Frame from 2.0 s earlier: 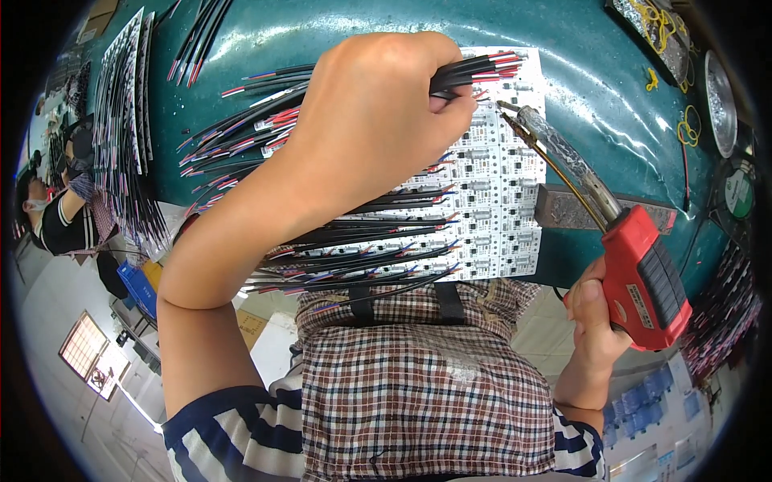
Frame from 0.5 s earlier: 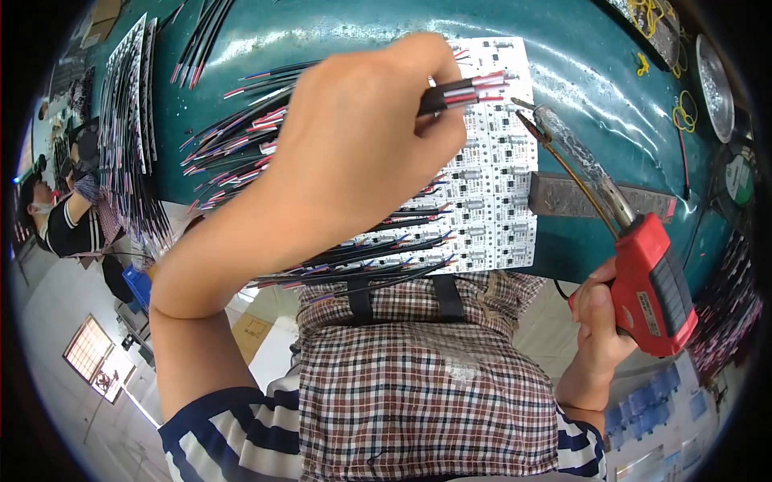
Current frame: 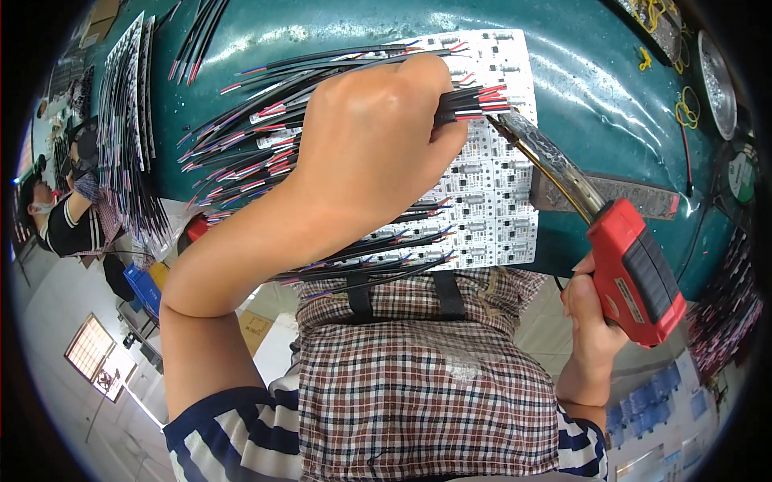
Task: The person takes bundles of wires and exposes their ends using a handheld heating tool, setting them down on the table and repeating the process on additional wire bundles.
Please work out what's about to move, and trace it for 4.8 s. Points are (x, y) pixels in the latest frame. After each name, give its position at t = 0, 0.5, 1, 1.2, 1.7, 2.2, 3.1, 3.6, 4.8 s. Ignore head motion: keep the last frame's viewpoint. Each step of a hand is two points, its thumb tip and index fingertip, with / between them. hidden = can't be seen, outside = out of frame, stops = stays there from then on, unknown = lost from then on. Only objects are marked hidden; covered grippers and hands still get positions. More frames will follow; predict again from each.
red soldering gun: (619, 235) (631, 237) (619, 238) (630, 247) (619, 247) (631, 255) (616, 262) (609, 250) (619, 263)
bundle of black wires with red and white ends: (458, 104) (461, 102) (455, 93) (457, 94) (459, 85) (460, 85) (459, 128) (460, 126) (456, 110)
left hand: (459, 116)/(426, 109) (458, 114)/(425, 107) (461, 112)/(435, 98) (461, 112)/(433, 100) (464, 111)/(444, 86) (459, 111)/(442, 87) (459, 135)/(436, 124) (455, 134)/(430, 126) (461, 125)/(443, 107)
right hand: (573, 280)/(588, 250) (577, 280)/(597, 245) (576, 280)/(597, 247) (577, 286)/(594, 254) (572, 288)/(592, 257) (580, 289)/(594, 269) (566, 298)/(583, 275) (567, 290)/(588, 255) (573, 293)/(588, 277)

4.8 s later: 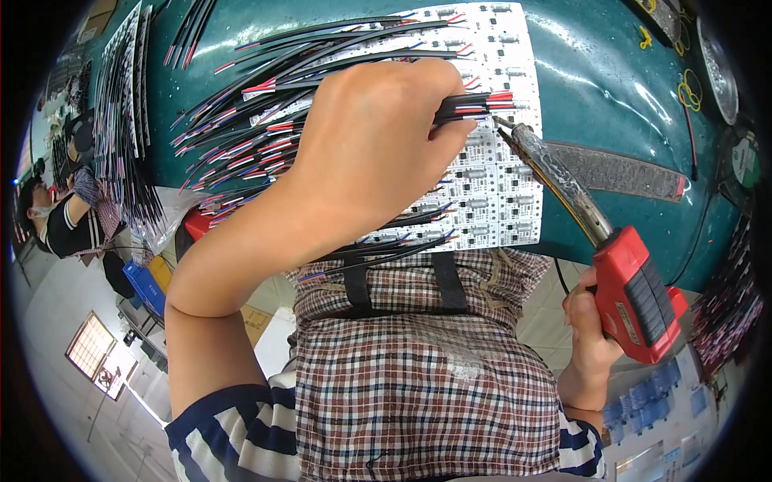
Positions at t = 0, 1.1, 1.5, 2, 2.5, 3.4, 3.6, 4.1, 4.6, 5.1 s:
bundle of black wires with red and white ends: (461, 106) (460, 94) (461, 95) (462, 94) (456, 72) (455, 137) (455, 136) (459, 136) (458, 122) (459, 114)
left hand: (465, 122)/(447, 103) (468, 120)/(456, 92) (467, 119)/(452, 95) (466, 119)/(445, 97) (458, 82)/(447, 66) (450, 137)/(440, 121) (455, 140)/(443, 123) (448, 154)/(442, 122) (468, 132)/(447, 116) (466, 134)/(456, 105)

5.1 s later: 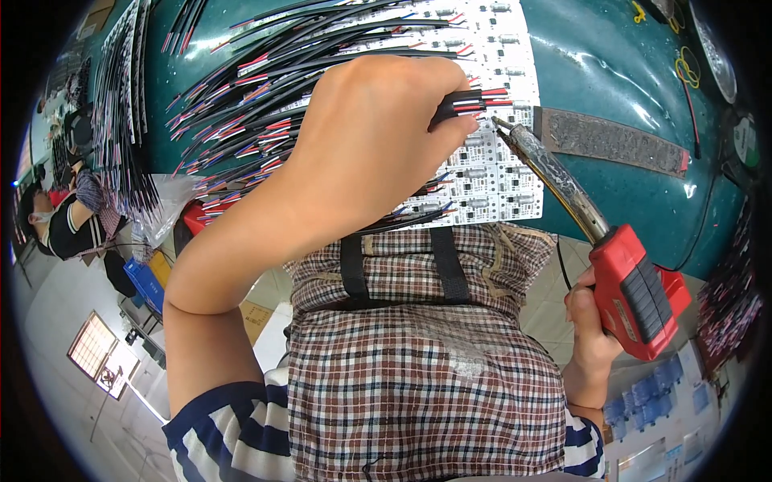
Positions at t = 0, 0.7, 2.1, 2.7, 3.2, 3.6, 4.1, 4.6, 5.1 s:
red soldering gun: (618, 258) (623, 263) (619, 276) (600, 259) (609, 262) (603, 261) (609, 270) (616, 275) (624, 278)
bundle of black wires with red and white ends: (460, 102) (459, 100) (459, 159) (452, 143) (451, 142) (450, 136) (451, 130) (454, 127) (450, 96)
left hand: (467, 123)/(456, 94) (466, 122)/(457, 98) (455, 151)/(454, 137) (451, 147)/(440, 134) (449, 142)/(435, 132) (458, 142)/(440, 131) (464, 144)/(447, 128) (466, 144)/(447, 126) (444, 104)/(442, 83)
right hand: (573, 291)/(591, 265) (572, 294)/(592, 270) (573, 302)/(583, 288) (560, 289)/(569, 274) (565, 294)/(575, 275) (563, 293)/(573, 281) (567, 296)/(576, 283) (567, 296)/(573, 293) (577, 301)/(582, 291)

